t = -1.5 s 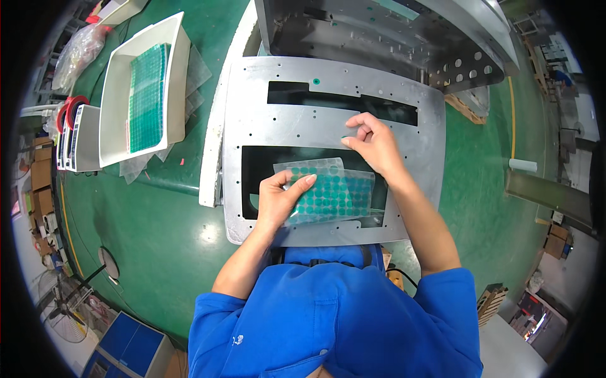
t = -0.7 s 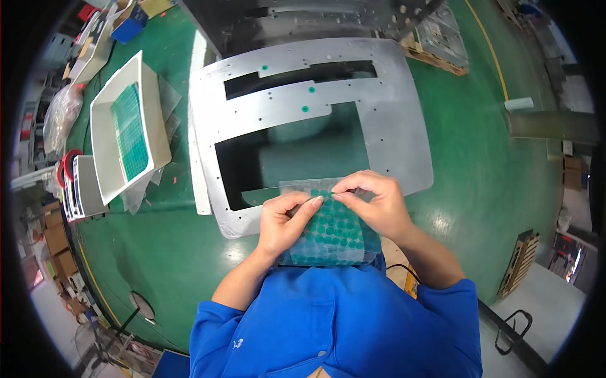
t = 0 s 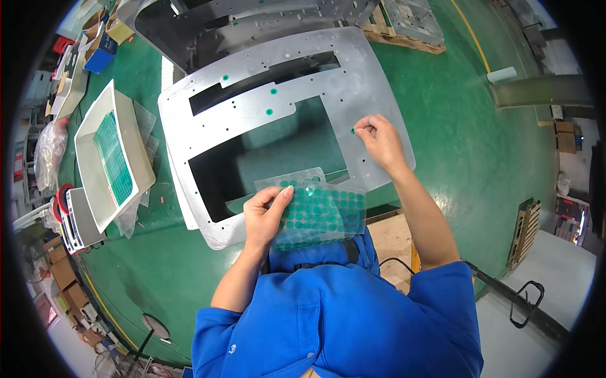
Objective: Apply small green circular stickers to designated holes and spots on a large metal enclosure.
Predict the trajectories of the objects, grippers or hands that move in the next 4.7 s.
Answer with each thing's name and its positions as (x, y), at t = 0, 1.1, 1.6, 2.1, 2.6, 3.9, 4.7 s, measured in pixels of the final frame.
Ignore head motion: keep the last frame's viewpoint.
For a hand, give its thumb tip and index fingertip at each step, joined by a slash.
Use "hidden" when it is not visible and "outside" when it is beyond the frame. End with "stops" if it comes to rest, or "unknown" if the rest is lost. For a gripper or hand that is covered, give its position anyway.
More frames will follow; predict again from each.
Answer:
clear sheets of green dot stickers: (312, 208) (301, 223) (295, 276) (289, 264) (291, 262) (256, 282) (257, 270)
small green round sticker: hidden hidden (287, 253) (310, 185) (308, 185) (295, 205) (295, 205)
small green round sticker: hidden hidden hidden hidden hidden (237, 264) (209, 180)
left hand: (290, 189)/(292, 195) (287, 214)/(288, 215) (284, 264)/(283, 259) (270, 257)/(272, 253) (271, 253)/(273, 249) (247, 266)/(244, 263) (240, 264)/(239, 260)
right hand: (360, 131)/(361, 130) (309, 204)/(305, 195) (295, 259)/(293, 254) (315, 189)/(315, 187) (312, 187)/(313, 188) (241, 263)/(237, 259) (211, 180)/(212, 177)

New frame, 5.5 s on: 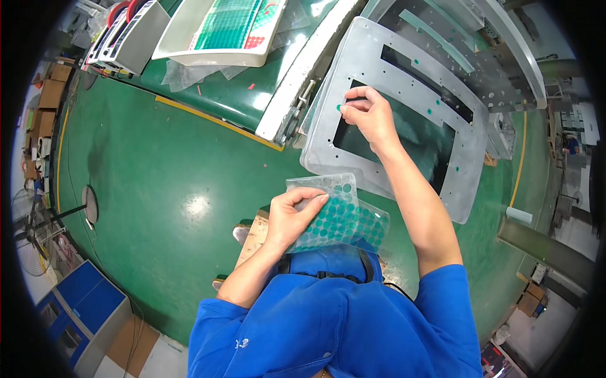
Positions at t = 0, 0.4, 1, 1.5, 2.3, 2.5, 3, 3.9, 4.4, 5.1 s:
clear sheets of green dot stickers: (336, 216) (310, 225) (385, 99) outside outside hidden hidden (292, 183) (233, 113) (438, 139)
large gray metal enclosure: (407, 113) (407, 113) (428, 123) (421, 70) (437, 35) (455, 48) stops
large gray metal enclosure: hidden hidden hidden hidden (284, 353) (284, 353) (266, 363) (334, 345) (416, 150) (409, 118)
left hand: (324, 199)/(322, 196) (294, 208)/(293, 204) (331, 38)/(331, 35) outside outside (393, 33)/(386, 25) (382, 204)/(379, 193) (277, 147)/(276, 147) (173, 103)/(177, 105) (437, 113)/(432, 112)
right hand: (342, 108)/(347, 100) (376, 128)/(378, 130) (529, 101)/(515, 99) (473, 156)/(467, 145) (475, 108)/(471, 109) (412, 224)/(412, 221) (242, 335)/(236, 338) (321, 358)/(332, 355) (390, 216)/(407, 202) (448, 126)/(446, 115)

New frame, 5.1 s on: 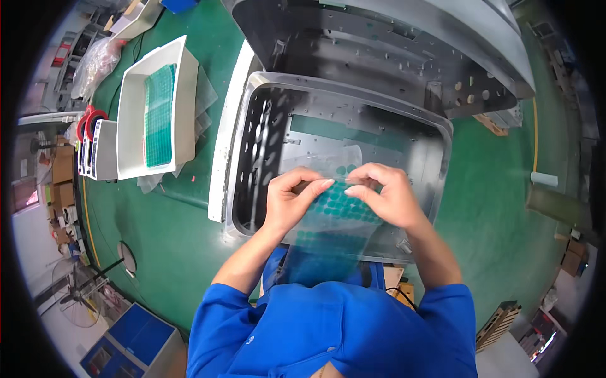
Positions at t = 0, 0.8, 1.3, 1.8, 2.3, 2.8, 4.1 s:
clear sheets of green dot stickers: (334, 215) (321, 202) (320, 202) (319, 201) (319, 201) (318, 200) (306, 231)
left hand: (329, 183)/(326, 181) (312, 178)/(308, 179) (303, 168)/(298, 171) (298, 165)/(293, 166) (299, 166)/(294, 166) (299, 165)/(295, 166) (296, 215)/(289, 216)
right hand: (351, 191)/(351, 174) (349, 177)/(347, 169) (382, 128)/(383, 127) (381, 127)/(382, 126) (380, 127)/(381, 126) (382, 127)/(380, 126) (329, 204)/(328, 201)

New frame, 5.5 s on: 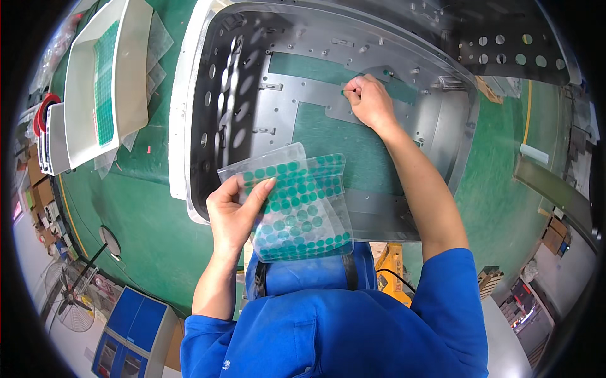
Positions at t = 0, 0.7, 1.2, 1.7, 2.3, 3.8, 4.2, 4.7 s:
clear sheets of green dot stickers: (295, 205) (297, 204) (288, 256) (285, 249) (274, 223) (276, 219) (262, 264) (266, 274)
left hand: (269, 185)/(262, 181) (263, 185)/(256, 183) (259, 236)/(253, 233) (260, 231)/(255, 230) (242, 214)/(235, 211) (239, 212)/(231, 216) (232, 257)/(226, 255) (235, 263)/(231, 259)
right hand: (348, 93)/(347, 93) (355, 86)/(362, 78) (331, 214)/(325, 208) (352, 147)/(351, 146) (356, 109)/(356, 107) (352, 110)/(359, 100) (304, 231)/(297, 218) (289, 213)/(289, 211)

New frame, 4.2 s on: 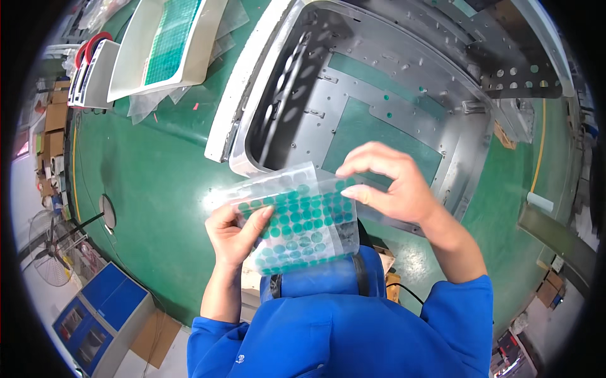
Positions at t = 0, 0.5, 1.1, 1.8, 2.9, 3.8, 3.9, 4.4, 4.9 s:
clear sheets of green dot stickers: (298, 222) (293, 241) (281, 239) (286, 233) (278, 244) (270, 249) (270, 249) (271, 240) (267, 241)
left hand: (268, 208)/(263, 205) (263, 224)/(258, 220) (251, 231)/(246, 226) (256, 225)/(251, 220) (252, 228)/(248, 227) (226, 242)/(223, 238) stops
right hand: (353, 187)/(350, 172) (334, 178)/(336, 175) (330, 123)/(329, 124) (330, 122)/(331, 121) (336, 113)/(344, 106) (328, 127)/(329, 126) stops

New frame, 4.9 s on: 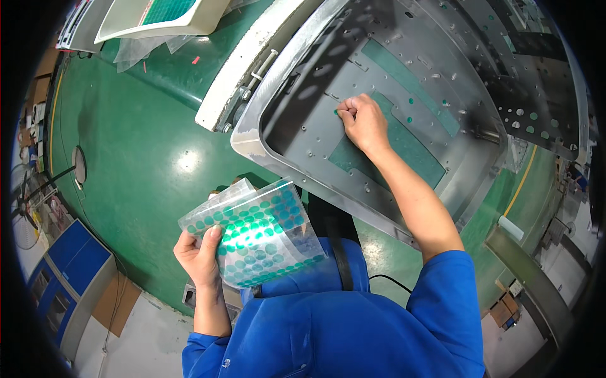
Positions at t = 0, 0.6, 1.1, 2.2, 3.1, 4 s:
clear sheets of green dot stickers: (259, 234) (260, 234) (259, 236) (337, 233) (270, 227) (274, 221)
small green round sticker: hidden hidden hidden (393, 201) (361, 183) (360, 183)
left hand: (215, 229)/(210, 221) (215, 227)/(210, 219) (210, 228)/(207, 220) (310, 197)/(301, 192) (216, 198)/(216, 190) (228, 200)/(220, 192)
right hand: (342, 112)/(344, 111) (342, 114)/(343, 112) (338, 112)/(348, 101) (400, 207)/(406, 208) (368, 182)/(368, 180) (366, 185)/(367, 182)

